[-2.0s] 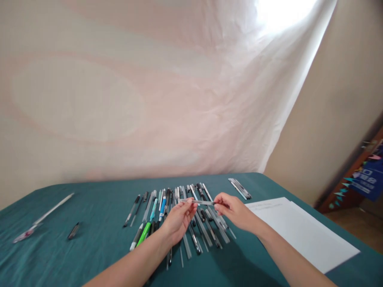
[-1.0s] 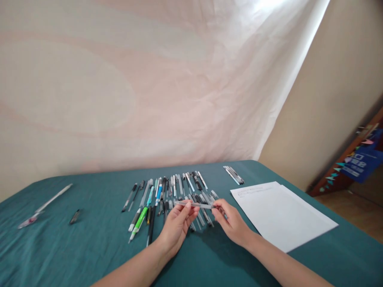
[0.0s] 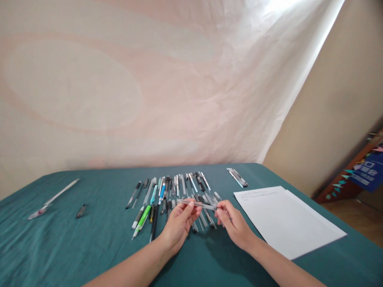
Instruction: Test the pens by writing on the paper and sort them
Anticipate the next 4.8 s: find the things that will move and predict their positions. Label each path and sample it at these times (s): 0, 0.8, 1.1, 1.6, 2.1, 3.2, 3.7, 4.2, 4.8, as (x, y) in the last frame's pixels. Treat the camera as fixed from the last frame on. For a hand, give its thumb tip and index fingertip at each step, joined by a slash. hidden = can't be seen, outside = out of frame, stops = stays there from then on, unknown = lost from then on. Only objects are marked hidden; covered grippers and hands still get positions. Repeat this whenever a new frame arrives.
clear pen with black end: (198, 204) (198, 205) (198, 206) (198, 204) (206, 210) (267, 190) stops
left hand: (194, 204)/(194, 202) (195, 204)/(195, 202) (194, 204)/(194, 202) (194, 204)/(195, 201) (199, 209)/(201, 206) (212, 236)/(216, 216) stops
right hand: (220, 211)/(217, 215) (219, 211)/(218, 219) (218, 211)/(218, 222) (219, 210)/(218, 221) (213, 226)/(210, 203) (254, 191)/(256, 194) (256, 194)/(257, 198) stops

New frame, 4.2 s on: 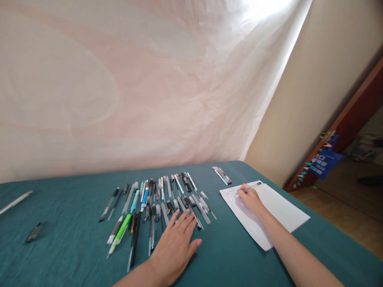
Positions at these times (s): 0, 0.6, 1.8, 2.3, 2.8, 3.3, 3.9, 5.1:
clear pen with black end: (248, 187) (249, 187) (249, 187) (249, 188) (249, 187) (245, 190) (209, 194) (194, 215)
translucent pen cap: (204, 195) (204, 195) (204, 195) (204, 195) (204, 195) (204, 195) (202, 193) (178, 206)
right hand: (240, 192)/(241, 195) (240, 192)/(241, 195) (241, 192)/(241, 195) (240, 191)/(240, 195) (241, 191)/(241, 194) (236, 185)/(232, 186) (204, 194)/(202, 190) (185, 209)/(182, 197)

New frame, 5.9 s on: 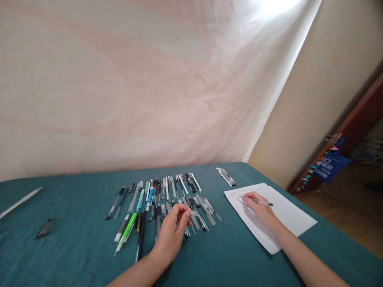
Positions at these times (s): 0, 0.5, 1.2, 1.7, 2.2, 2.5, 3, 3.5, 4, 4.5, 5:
clear pen with black end: (257, 201) (254, 205) (252, 207) (229, 192) (212, 197) (211, 198) (206, 201) (204, 201) (200, 196) (202, 202) (225, 178)
translucent pen cap: (194, 213) (194, 213) (194, 213) (187, 206) (184, 207) (186, 207) (187, 209) (188, 210) (185, 203) (186, 204) (218, 172)
left hand: (189, 213)/(191, 214) (190, 213)/(191, 213) (190, 213)/(192, 214) (184, 209)/(185, 207) (183, 208)/(184, 208) (184, 209)/(185, 208) (185, 210)/(188, 209) (187, 212)/(188, 211) (182, 208)/(184, 205) (181, 207)/(180, 202) (189, 225)/(196, 223)
right hand: (247, 199)/(246, 199) (245, 203)/(242, 202) (241, 204)/(237, 205) (222, 192)/(219, 193) (207, 194)/(211, 202) (205, 195)/(209, 202) (202, 199)/(204, 206) (203, 200)/(205, 206) (214, 187)/(212, 192) (218, 201)/(216, 203) (231, 181)/(231, 184)

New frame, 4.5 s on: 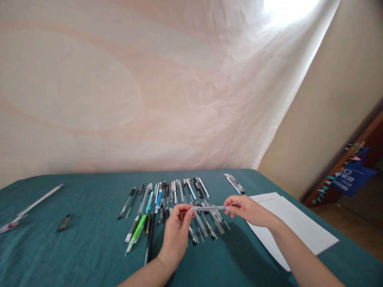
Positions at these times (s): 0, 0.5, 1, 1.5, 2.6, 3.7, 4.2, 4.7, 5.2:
clear pen with black end: (213, 208) (235, 185) (231, 182) (233, 185) stops
translucent pen cap: (197, 209) (227, 178) (226, 176) hidden hidden hidden hidden hidden hidden
thin ink refill: (225, 222) (225, 222) (225, 222) (225, 222) (220, 214) (225, 202) (220, 199) (210, 227) (200, 213)
left hand: (191, 211)/(191, 206) (200, 231)/(207, 229) (201, 236)/(210, 233) (202, 232)/(210, 229) (203, 232)/(211, 229) (204, 234)/(213, 232) (205, 232)/(209, 225) (205, 226)/(207, 222) (189, 206)/(191, 207)
right hand: (229, 208)/(226, 210) (241, 187)/(241, 190) (236, 189)/(238, 190) (220, 210)/(222, 212) (223, 216)/(226, 218) (221, 204)/(226, 208) (214, 200)/(220, 205) (204, 221)/(207, 228) (209, 216)/(204, 227)

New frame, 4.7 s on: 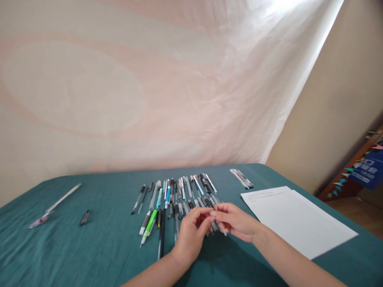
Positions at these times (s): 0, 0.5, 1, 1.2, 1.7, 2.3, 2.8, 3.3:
thin ink refill: (218, 219) (208, 206) (208, 208) (209, 210) (209, 219) (210, 221) (212, 237) (212, 241)
translucent pen barrel: hidden hidden hidden hidden hidden (226, 208) (223, 190) (217, 199)
left hand: (213, 218)/(215, 215) (197, 200)/(199, 201) (200, 202)/(202, 203) (203, 205)/(205, 205) (205, 207)/(208, 205) (206, 207)/(208, 204) (213, 214)/(217, 215) (216, 220)/(220, 227)
right hand: (212, 214)/(215, 220) (216, 209)/(212, 220) (216, 211)/(214, 223) (214, 214)/(214, 225) (212, 213)/(213, 224) (229, 208)/(229, 206) (225, 193)/(223, 195) (219, 199)/(217, 200)

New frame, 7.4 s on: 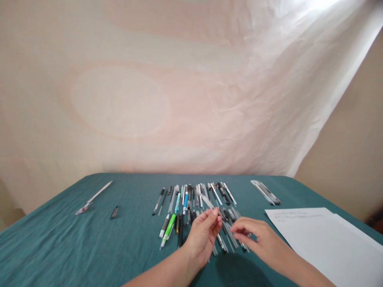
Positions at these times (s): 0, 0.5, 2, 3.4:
thin ink refill: (228, 227) (234, 223) (221, 211) (222, 210)
translucent pen barrel: (209, 203) (212, 211) (209, 210) (209, 208)
left hand: (217, 213)/(218, 211) (222, 215)/(224, 216) (213, 207)/(219, 207) (213, 208)/(218, 207)
right hand: (236, 235)/(233, 238) (235, 225)/(232, 223) (252, 211)/(252, 210) (245, 217)/(243, 216)

